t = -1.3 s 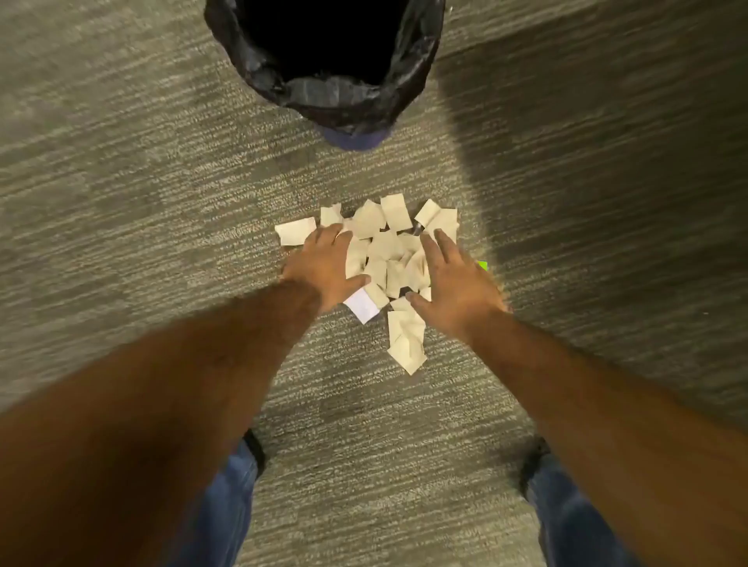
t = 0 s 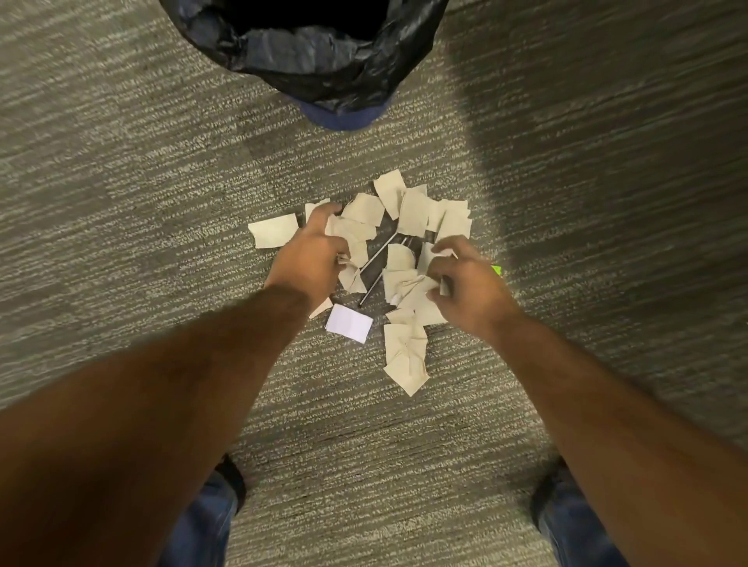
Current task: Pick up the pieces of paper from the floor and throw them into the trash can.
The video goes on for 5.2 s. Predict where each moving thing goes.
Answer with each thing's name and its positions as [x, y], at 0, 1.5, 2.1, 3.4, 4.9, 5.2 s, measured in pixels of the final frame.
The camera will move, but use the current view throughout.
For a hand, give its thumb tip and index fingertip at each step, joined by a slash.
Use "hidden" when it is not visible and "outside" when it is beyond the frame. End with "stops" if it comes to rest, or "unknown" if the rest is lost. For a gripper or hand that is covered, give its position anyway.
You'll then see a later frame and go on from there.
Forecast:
bunch of paper scraps: [348, 246] [287, 131] outside [301, 19] stops
bunch of paper scraps: [423, 269] [423, 76] outside [352, 19] stops
bunch of paper scraps: [273, 231] [273, 231] [273, 231] [291, 233] [363, 258] [338, 255]
bunch of paper scraps: hidden hidden [406, 132] [423, 188] [392, 208] [431, 184]
left hand: [334, 269]/[343, 263] [298, 117]/[273, 79] outside [294, 256]/[293, 216] [347, 266]/[360, 260] [335, 266]/[336, 243]
right hand: [437, 291]/[427, 282] [426, 61]/[427, 47] outside [430, 203]/[433, 171] [414, 203]/[402, 192] [421, 201]/[425, 189]

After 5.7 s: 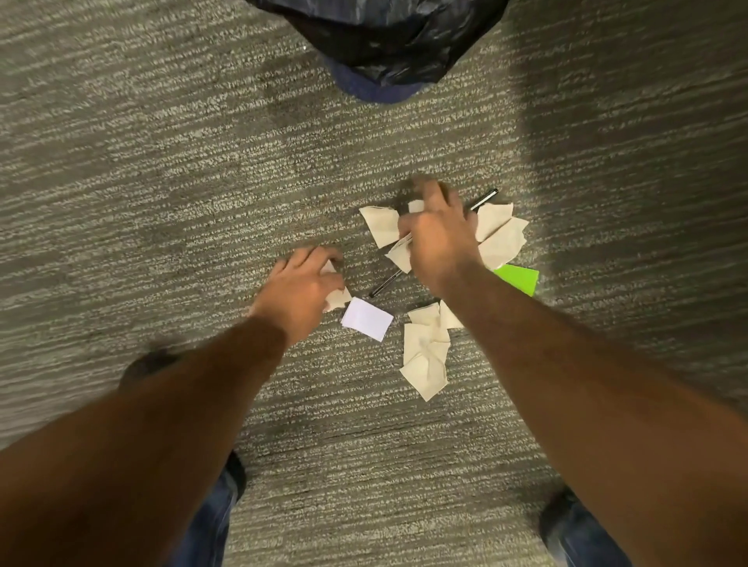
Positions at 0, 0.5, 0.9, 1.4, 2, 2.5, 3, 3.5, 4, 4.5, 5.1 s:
bunch of paper scraps: [335, 290] [353, 286] [375, 320] [385, 309] [416, 260] [381, 60] outside outside outside stops
bunch of paper scraps: [411, 228] [411, 238] [387, 232] [475, 247] [541, 221] [535, 14] outside outside outside stops
left hand: [321, 307]/[341, 282] [346, 309]/[352, 300] [349, 319]/[381, 299] [380, 320]/[389, 315] [434, 257]/[425, 251] outside outside outside [372, 148]/[360, 150] [429, 375]/[434, 304] [411, 367]/[407, 335]
right hand: [426, 249]/[406, 239] [409, 253]/[390, 212] [412, 228]/[396, 209] [499, 265]/[486, 246] [544, 239]/[582, 212] outside outside outside [481, 136]/[505, 74] [483, 296]/[481, 257] [486, 286]/[476, 256]

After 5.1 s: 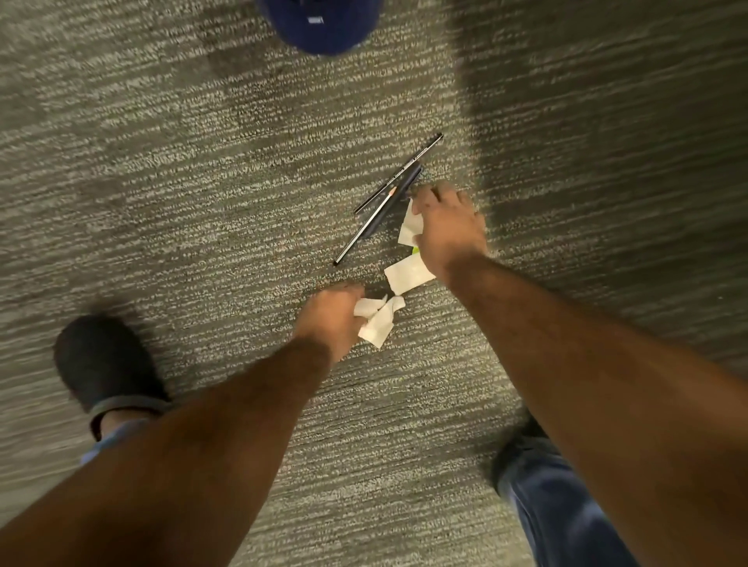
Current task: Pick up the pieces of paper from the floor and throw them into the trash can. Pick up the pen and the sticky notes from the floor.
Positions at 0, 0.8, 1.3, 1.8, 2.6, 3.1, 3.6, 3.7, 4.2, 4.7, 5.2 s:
bunch of paper scraps: [378, 318] [329, 284] [338, 291] [343, 295] [324, 244] [313, 272] [298, 128] [297, 60] outside outside outside
bunch of paper scraps: [410, 240] [395, 294] [398, 284] [372, 299] [361, 300] [363, 298] [409, 134] [415, 71] outside outside outside
green sticky note pad: [416, 249] [416, 249] [416, 249] [416, 249] [416, 249] [416, 249] [416, 249] [416, 249] [416, 249] [416, 249] [442, 238]
left hand: [360, 319]/[357, 289] [317, 287]/[318, 275] [323, 290]/[332, 285] [330, 286]/[333, 278] [306, 233]/[304, 220] [295, 261]/[308, 248] [270, 91]/[274, 61] [262, 7]/outside outside [324, 57]/[324, 36] [391, 243]/[397, 234]
right hand: [429, 235]/[419, 205] [415, 310]/[402, 275] [421, 304]/[409, 297] [398, 306]/[393, 301] [382, 305]/[379, 283] [373, 289]/[373, 278] [414, 99]/[428, 85] [420, 9]/outside outside [436, 43]/[449, 25] [454, 250]/[459, 210]

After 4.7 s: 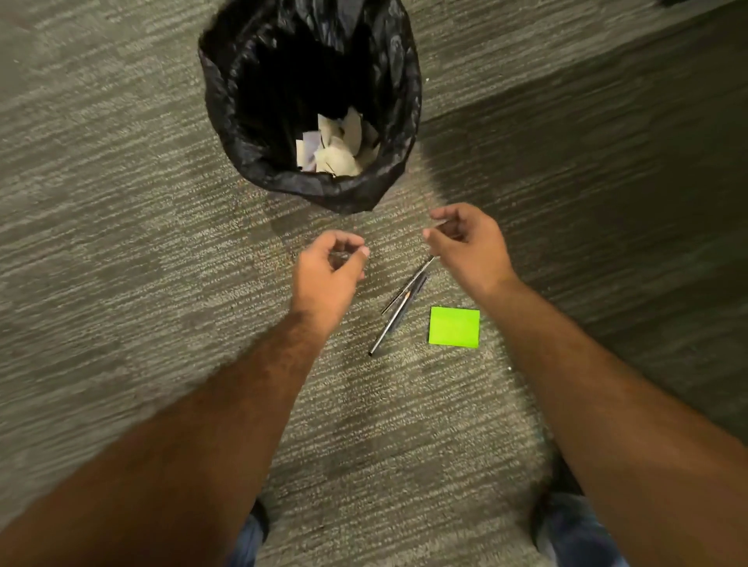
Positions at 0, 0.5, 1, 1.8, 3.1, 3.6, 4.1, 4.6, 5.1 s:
green sticky note pad: [455, 327] [449, 328] [432, 330] [347, 316] [399, 293] [410, 340] [483, 346] hidden hidden
bunch of dark pens and pencils: [399, 311] [399, 311] [399, 311] [397, 308] [442, 308] [467, 307] [660, 293] hidden hidden
black striped pencil: [410, 283] [410, 283] [410, 283] [410, 283] [418, 284] [439, 300] [685, 303] hidden hidden
left hand: [362, 254]/[361, 246] [412, 339]/[415, 332] [419, 330]/[405, 318] [338, 310]/[331, 293] [402, 312]/[395, 308] [426, 340]/[418, 322] [480, 327]/[519, 299] unknown
right hand: [424, 235]/[431, 223] [461, 336]/[460, 305] [437, 330]/[441, 329] [391, 291]/[429, 276] [437, 296]/[432, 282] [428, 280]/[441, 293] [610, 248]/[595, 204] unknown

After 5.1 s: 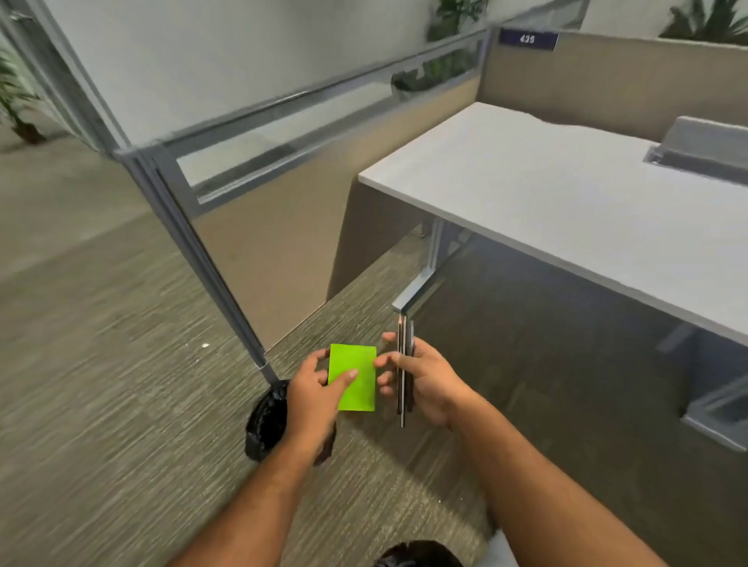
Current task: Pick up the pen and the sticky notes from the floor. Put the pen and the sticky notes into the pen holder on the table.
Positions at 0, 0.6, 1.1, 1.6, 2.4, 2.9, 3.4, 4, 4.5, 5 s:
green sticky note pad: [353, 376] [409, 329] [590, 267] [677, 246] outside outside outside outside outside outside
bunch of dark pens and pencils: [404, 367] [474, 335] [672, 272] outside outside outside outside outside outside outside
left hand: [351, 371]/[331, 351] [416, 324]/[405, 305] [582, 265]/[584, 250] [671, 241]/[674, 224] outside outside outside outside outside outside
right hand: [389, 355]/[381, 339] [469, 319]/[459, 310] [659, 260]/[641, 260] outside/[737, 249] outside outside outside outside outside outside

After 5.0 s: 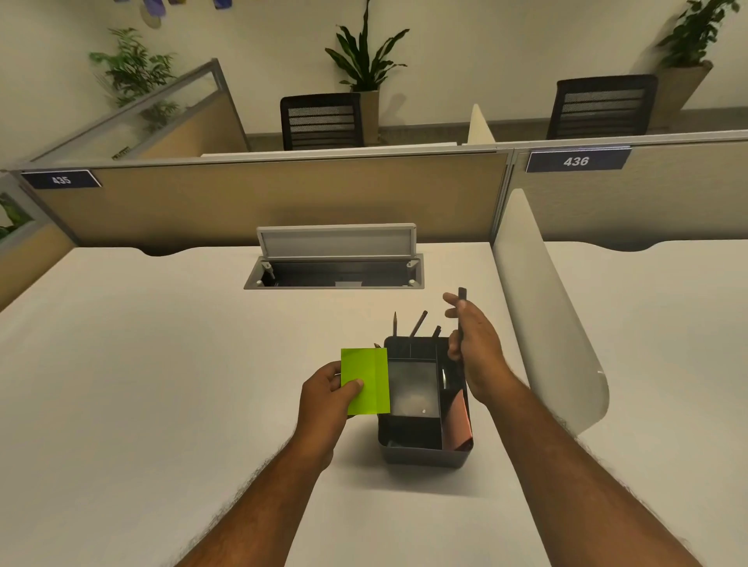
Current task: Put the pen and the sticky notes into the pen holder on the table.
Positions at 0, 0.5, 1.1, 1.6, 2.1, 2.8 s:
green sticky note pad: [365, 381] [387, 386] [380, 392] [393, 392] [460, 402] [457, 423]
bunch of dark pens and pencils: [459, 320] [471, 333] [438, 340] [428, 337] stops
left hand: [357, 382]/[351, 366] [379, 385]/[372, 369] [372, 391]/[364, 374] [378, 393]/[382, 373] [437, 393]/[448, 373] [397, 399]/[383, 367]
right hand: [464, 305]/[447, 300] [478, 317]/[459, 312] [442, 330]/[442, 321] [448, 345]/[449, 338] [474, 383]/[476, 384] [458, 423]/[468, 406]

